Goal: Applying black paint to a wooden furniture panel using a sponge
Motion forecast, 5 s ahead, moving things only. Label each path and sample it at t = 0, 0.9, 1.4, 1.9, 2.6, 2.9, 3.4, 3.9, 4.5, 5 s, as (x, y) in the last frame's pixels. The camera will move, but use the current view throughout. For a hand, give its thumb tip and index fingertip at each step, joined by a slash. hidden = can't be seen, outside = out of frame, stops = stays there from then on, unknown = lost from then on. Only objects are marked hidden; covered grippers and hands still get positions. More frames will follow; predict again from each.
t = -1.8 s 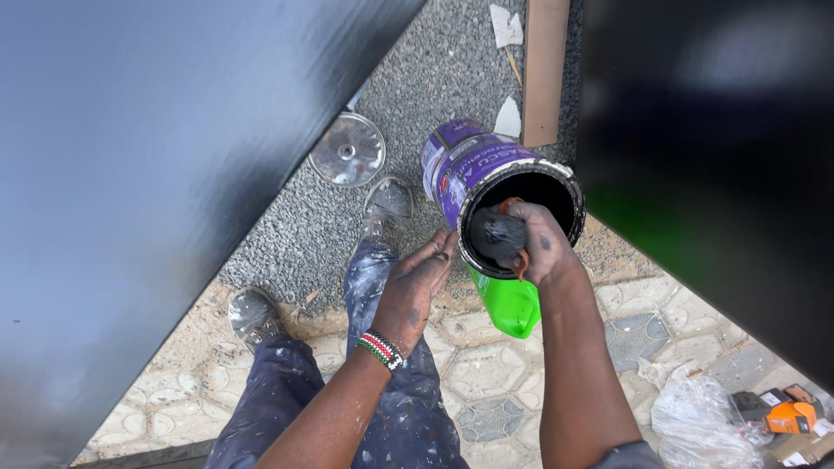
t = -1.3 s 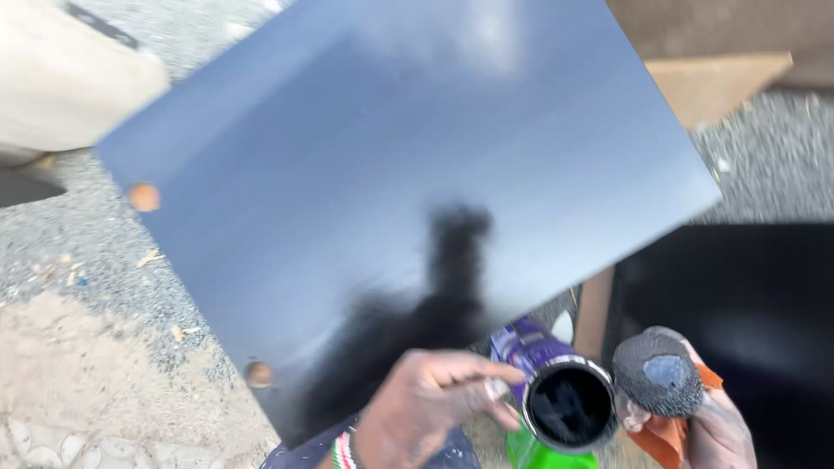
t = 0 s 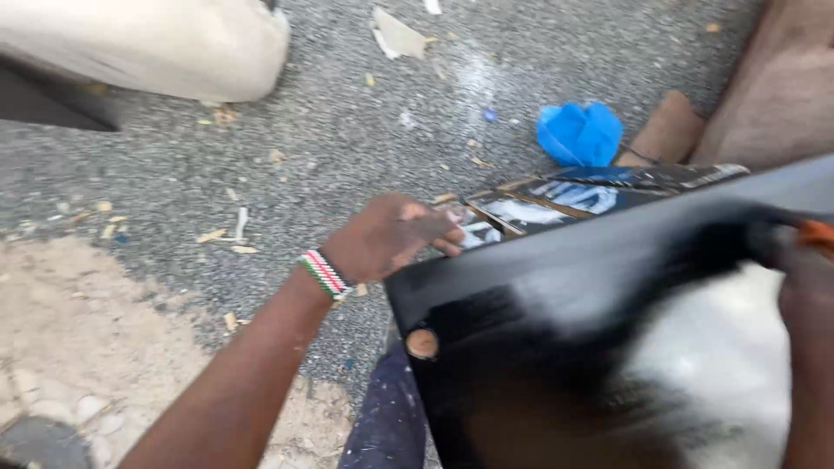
orange sponge soaked with black paint: (786, 238) (397, 314) (343, 318) (803, 199) (744, 197) outside (361, 311) (648, 252) (615, 283) outside
left hand: (459, 221)/(461, 245) (436, 171)/(446, 233) (436, 142)/(454, 207) (683, 119)/(648, 169) (682, 102)/(625, 144) (647, 136)/(618, 143) (703, 109)/(667, 136) (738, 125)/(650, 165) (470, 182)/(471, 173) outside
right hand: (776, 225)/(795, 211) (419, 319)/(417, 310) (361, 331)/(352, 302) (819, 205)/(816, 199) (773, 218)/(748, 201) outside (382, 313)/(372, 310) (666, 280)/(671, 248) (626, 288)/(636, 293) outside

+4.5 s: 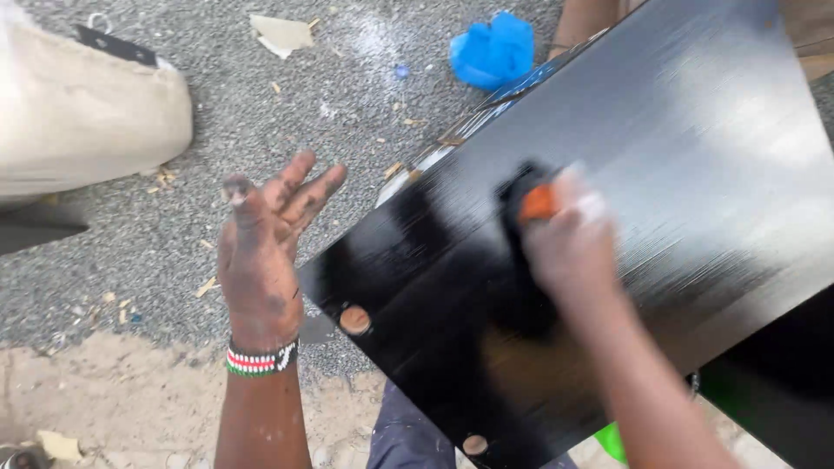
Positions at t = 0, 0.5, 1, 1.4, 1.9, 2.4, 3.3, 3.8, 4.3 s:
orange sponge soaked with black paint: (534, 199) (474, 454) (664, 402) (635, 359) (646, 371) (644, 392) (704, 401) outside outside
left hand: (237, 190)/(312, 163) outside/(463, 426) outside/(654, 456) (610, 426)/(606, 406) (625, 415)/(622, 393) (626, 406)/(622, 385) outside outside outside
right hand: (546, 200)/(556, 201) (481, 463)/(481, 430) (664, 412)/(663, 403) (633, 366)/(635, 362) (652, 373)/(647, 369) (650, 387)/(646, 381) (714, 397)/(713, 382) outside/(555, 460) outside

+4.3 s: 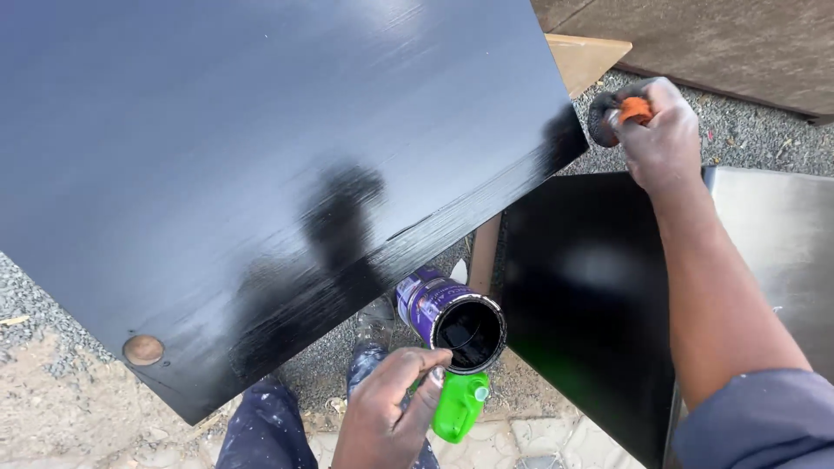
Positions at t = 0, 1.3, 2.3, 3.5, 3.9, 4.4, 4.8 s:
orange sponge soaked with black paint: (616, 115) (614, 102) (371, 242) (456, 324) (456, 319) (458, 341) (498, 325)
left hand: (436, 374)/(448, 352) (457, 334)/(469, 313) (396, 379)/(413, 342) (454, 357)/(440, 332) (445, 354)/(428, 333) (426, 350)/(421, 334) (448, 353)/(452, 340)
right hand: (609, 120)/(609, 111) (611, 103)/(616, 100) (395, 252)/(380, 225) (453, 327)/(460, 319) (454, 323)/(458, 318) (460, 339)/(464, 333) (501, 311)/(493, 307)

